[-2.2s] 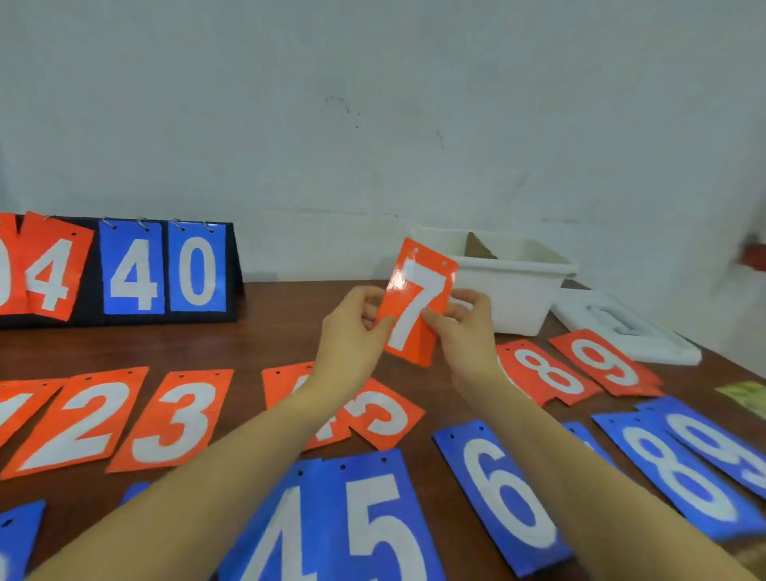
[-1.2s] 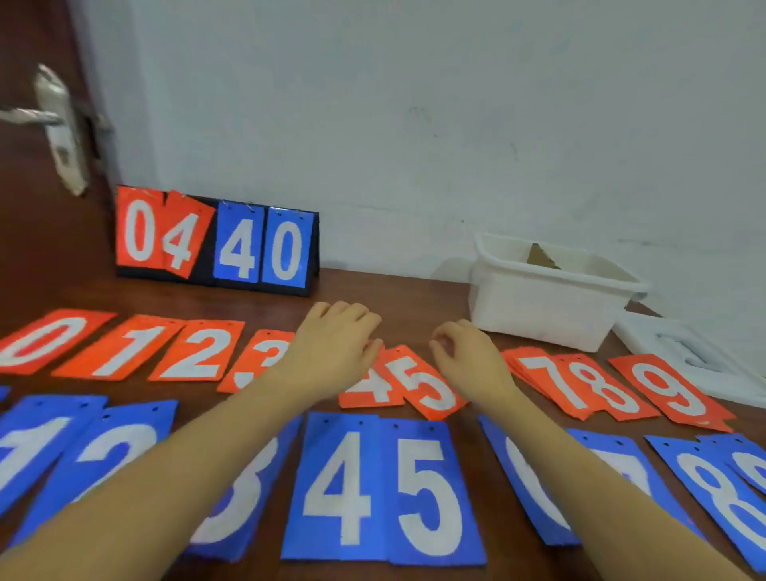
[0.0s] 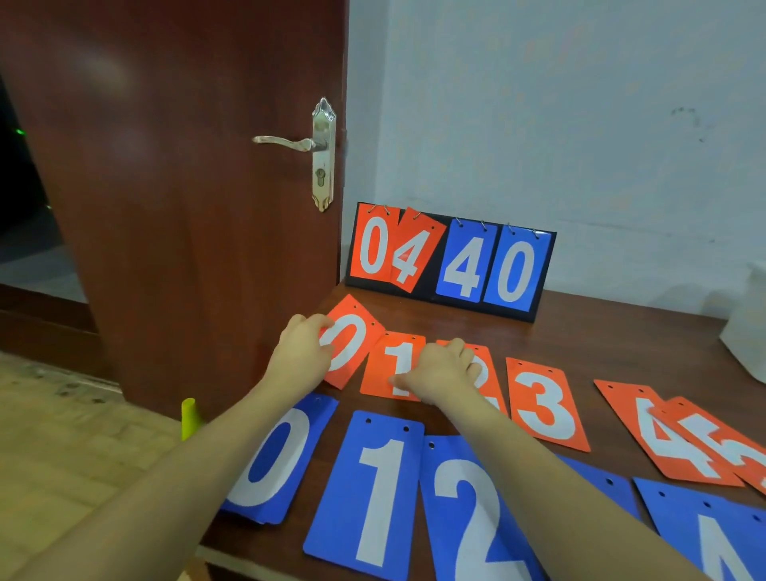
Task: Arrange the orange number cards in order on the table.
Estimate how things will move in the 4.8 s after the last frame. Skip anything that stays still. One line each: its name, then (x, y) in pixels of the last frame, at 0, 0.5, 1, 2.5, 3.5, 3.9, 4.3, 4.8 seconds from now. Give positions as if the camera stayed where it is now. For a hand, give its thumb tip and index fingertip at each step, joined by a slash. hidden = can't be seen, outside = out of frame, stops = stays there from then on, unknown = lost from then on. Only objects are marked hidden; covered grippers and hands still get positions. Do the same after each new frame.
orange 0 card: (345, 340) (340, 333) (343, 316) hidden hidden hidden hidden hidden
orange 1 card: (394, 365) (404, 362) (403, 340) (412, 329) hidden hidden hidden hidden
orange 2 card: (481, 374) (481, 374) (481, 374) (469, 318) (503, 358) (513, 348) hidden hidden
orange 3 card: (545, 403) (545, 403) (545, 403) (545, 403) (544, 403) (579, 351) (638, 339) (604, 366)
left hand: (331, 336)/(330, 311) (333, 323)/(322, 304) (328, 314)/(323, 289) (401, 321)/(388, 284) (482, 343)/(461, 306) (483, 341)/(477, 312) (593, 323)/(597, 299) (574, 349)/(563, 318)
right hand: (390, 374)/(424, 358) (396, 353)/(443, 344) (407, 332)/(424, 311) (478, 309)/(497, 301) (537, 400)/(578, 396) (586, 351)/(606, 329) (632, 339)/(666, 316) (629, 403)/(654, 392)

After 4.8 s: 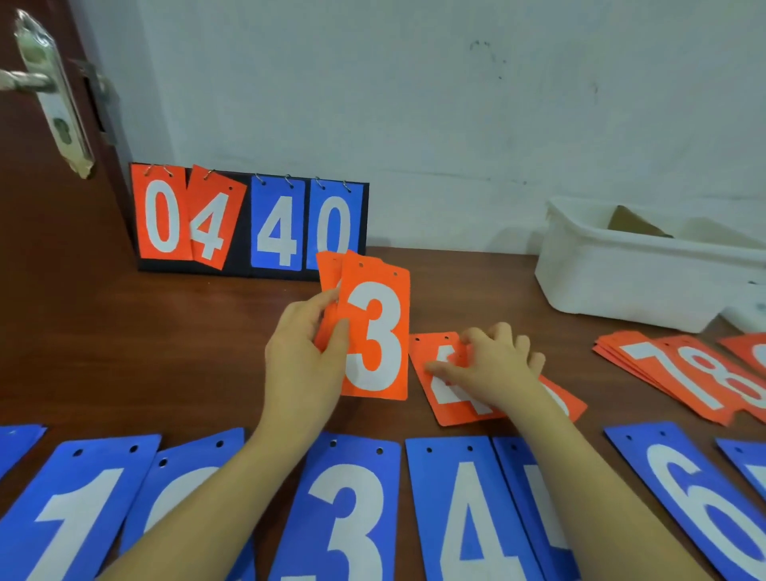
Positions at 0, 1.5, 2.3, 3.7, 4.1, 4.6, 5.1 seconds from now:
orange 7 card: (661, 370) (661, 370) (661, 370) (622, 362) (599, 363) (698, 328) (712, 371)
orange 3 card: (373, 327) (344, 335) hidden hidden hidden hidden hidden
orange 4 card: (452, 379) (398, 322) (409, 343) hidden hidden hidden hidden
orange 5 card: (553, 398) (553, 398) (508, 354) (542, 334) (504, 323) (520, 321) (506, 330)
left hand: (342, 313)/(334, 279) (342, 312)/(338, 281) (384, 311)/(366, 270) (516, 314)/(500, 278) (479, 306)/(461, 273) (493, 304)/(480, 273) (481, 310)/(462, 280)
right hand: (426, 357)/(458, 338) (405, 297)/(423, 288) (502, 367)/(539, 347) (600, 370)/(598, 350) (562, 366)/(606, 349) (674, 335)/(683, 322) (590, 336)/(582, 340)

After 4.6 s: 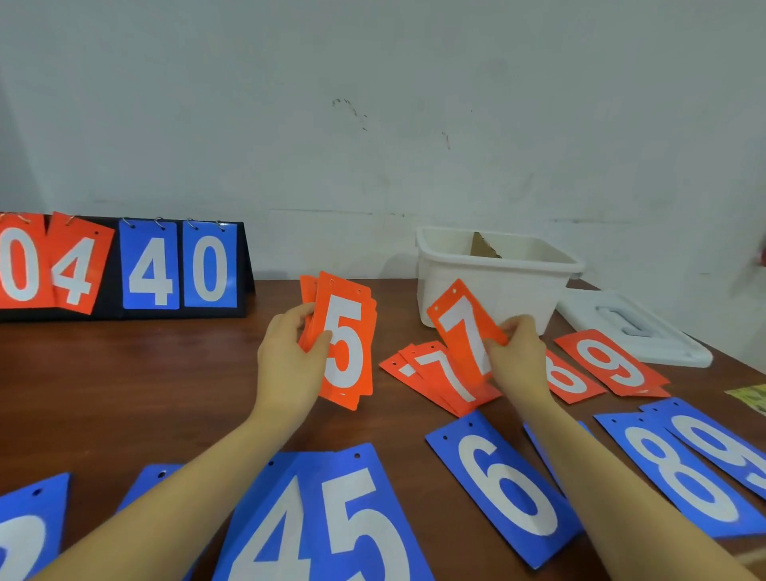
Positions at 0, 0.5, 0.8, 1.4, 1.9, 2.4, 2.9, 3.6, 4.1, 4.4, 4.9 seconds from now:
orange 7 card: (467, 329) (413, 361) (413, 380) (413, 380) (413, 380) (429, 355) (410, 375) (339, 361) (505, 330) (466, 336) (476, 339)
orange 5 card: (342, 338) (330, 348) (306, 352) (303, 345) hidden hidden hidden hidden hidden hidden hidden
orange 6 card: (405, 370) (405, 370) (397, 382) (387, 315) (346, 344) (330, 342) (319, 345) hidden hidden hidden hidden
orange 8 card: (565, 375) (565, 375) (565, 375) (565, 375) (565, 375) (565, 375) (565, 375) (565, 375) (534, 358) (488, 374) (499, 335)
left hand: (325, 324)/(315, 298) (313, 331)/(300, 305) (293, 336)/(278, 311) (291, 329)/(269, 295) (329, 329)/(321, 301) (315, 324)/(297, 293) (304, 328)/(286, 298) (328, 323)/(327, 291) (426, 318)/(424, 292) (395, 325)/(391, 301) (394, 321)/(382, 291)
right hand: (493, 338)/(499, 326) (419, 346)/(417, 349) (400, 379)/(428, 361) (388, 326)/(393, 317) (397, 337)/(405, 324) (443, 349)/(459, 341) (426, 370)/(454, 358) (370, 338)/(393, 345) (531, 366)/(541, 370) (491, 368)/(522, 360) (512, 320)/(519, 324)

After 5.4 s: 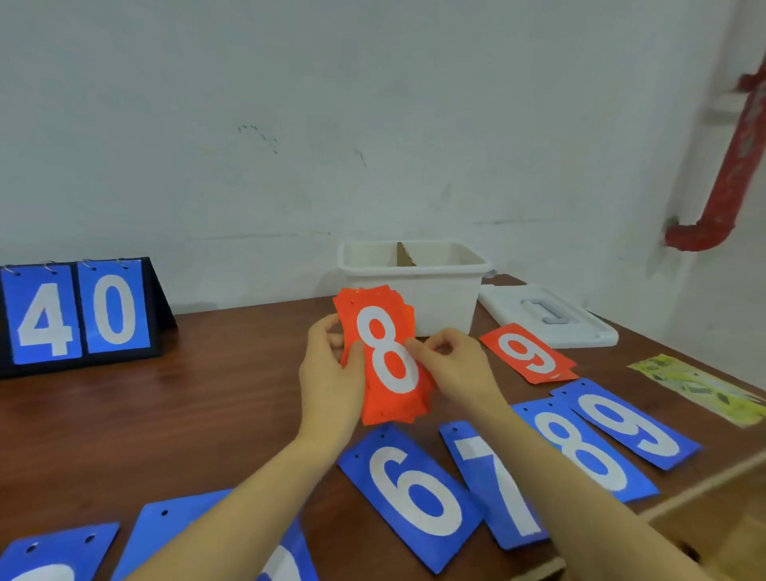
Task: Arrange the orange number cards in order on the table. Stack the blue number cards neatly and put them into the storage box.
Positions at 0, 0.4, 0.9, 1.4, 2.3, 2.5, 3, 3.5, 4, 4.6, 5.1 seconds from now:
orange 8 card: (385, 351) (439, 334) (401, 346) (378, 347) hidden hidden hidden hidden hidden hidden hidden
orange 9 cards: (527, 353) (522, 351) (452, 372) (447, 369) (258, 348) (259, 393) (267, 393) (257, 410) (245, 403) (34, 406) (52, 441)
left hand: (358, 331)/(349, 312) (409, 311)/(405, 295) (377, 323)/(368, 311) (352, 326)/(344, 309) (225, 358)/(217, 308) (232, 380)/(247, 351) (238, 380)/(245, 351) (198, 365)/(199, 378) (180, 363)/(173, 371) outside outside
right hand: (407, 336)/(424, 355) (532, 355)/(562, 354) (451, 376)/(474, 365) (460, 370)/(477, 345) (278, 353)/(311, 316) (267, 333)/(299, 311) (286, 338)/(300, 367) (286, 356)/(280, 378) (270, 381)/(275, 362) (20, 365)/(58, 302) (29, 450)/(66, 428)

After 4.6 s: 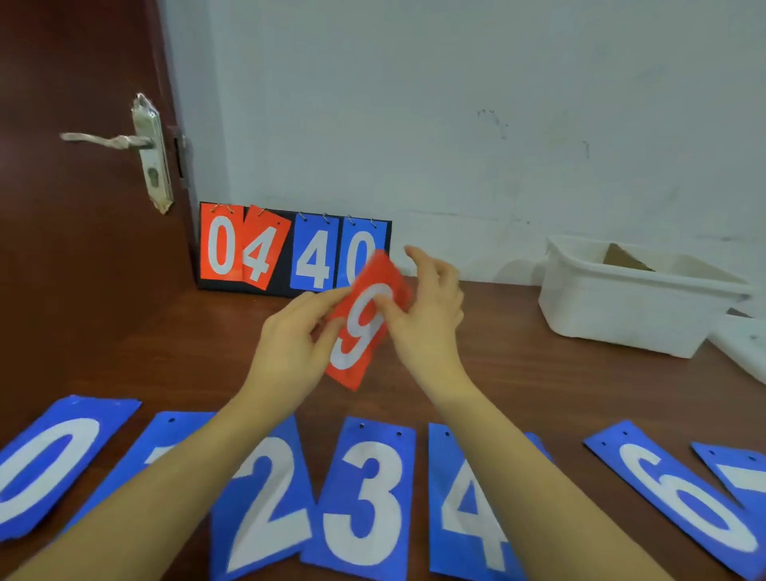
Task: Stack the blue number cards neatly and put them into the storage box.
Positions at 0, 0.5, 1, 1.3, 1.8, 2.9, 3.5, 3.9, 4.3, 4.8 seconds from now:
orange 9 cards: (363, 323) (326, 353) (305, 353) (315, 354) stops
blue 0 cards: (46, 462) (46, 462) (46, 462) (8, 469) (29, 492) outside outside (29, 517) (91, 467) (98, 454)
blue 1 card: (156, 461) (156, 461) (156, 461) (156, 461) (164, 459) (92, 506) (93, 528) (55, 475) (159, 482) (155, 471)
left hand: (342, 314)/(348, 281) (298, 346)/(291, 339) (238, 335)/(238, 323) (76, 430)/(80, 408) (31, 445)/(36, 417) outside outside outside (108, 458)/(86, 419) (104, 447)/(82, 401)
right hand: (382, 291)/(406, 248) (328, 354)/(344, 345) (289, 341)/(291, 346) (115, 443)/(124, 429) (60, 476)/(59, 449) outside outside/(69, 524) (69, 501)/(82, 464) (157, 518)/(185, 465) (242, 478)/(285, 452)

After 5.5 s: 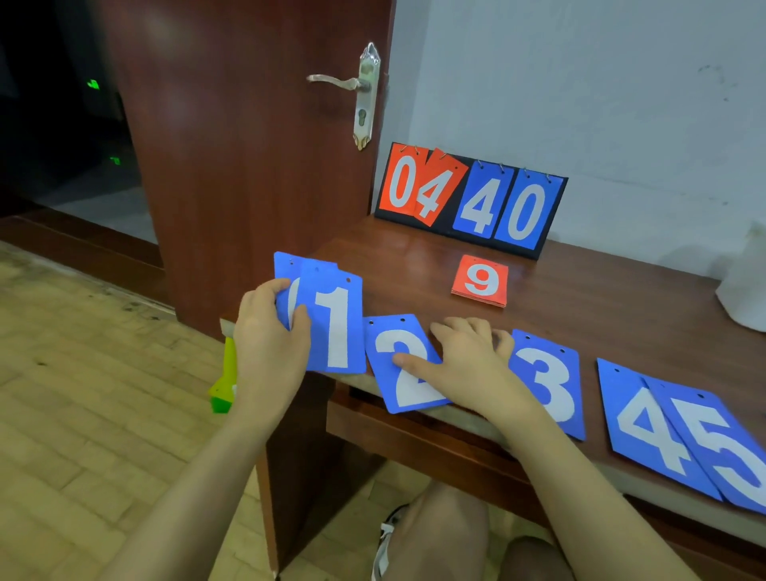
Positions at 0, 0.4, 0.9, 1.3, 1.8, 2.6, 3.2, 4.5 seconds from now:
blue 0 cards: (288, 300) (279, 316) hidden hidden hidden hidden hidden hidden
blue 1 card: (330, 321) (331, 335) (435, 317) (519, 301) (479, 307) (485, 327) (478, 327) hidden
blue 2 card: (405, 363) (406, 378) (463, 314) (478, 301) (445, 305) (449, 320) (443, 322) hidden
blue 3 card: (545, 382) (545, 382) (545, 382) (531, 386) (530, 375) (529, 402) (530, 402) (564, 332)
left hand: (298, 305)/(283, 277) (294, 321)/(279, 294) (439, 295)/(419, 263) (464, 278)/(436, 245) (426, 280)/(408, 251) (430, 294)/(412, 265) (421, 297)/(401, 268) (541, 309)/(526, 272)
right hand: (395, 350)/(426, 335) (402, 358)/(422, 346) (476, 298)/(499, 288) (521, 371)/(567, 373) (512, 375)/(544, 355) (520, 399)/(544, 373) (510, 405)/(535, 377) (658, 394)/(650, 387)

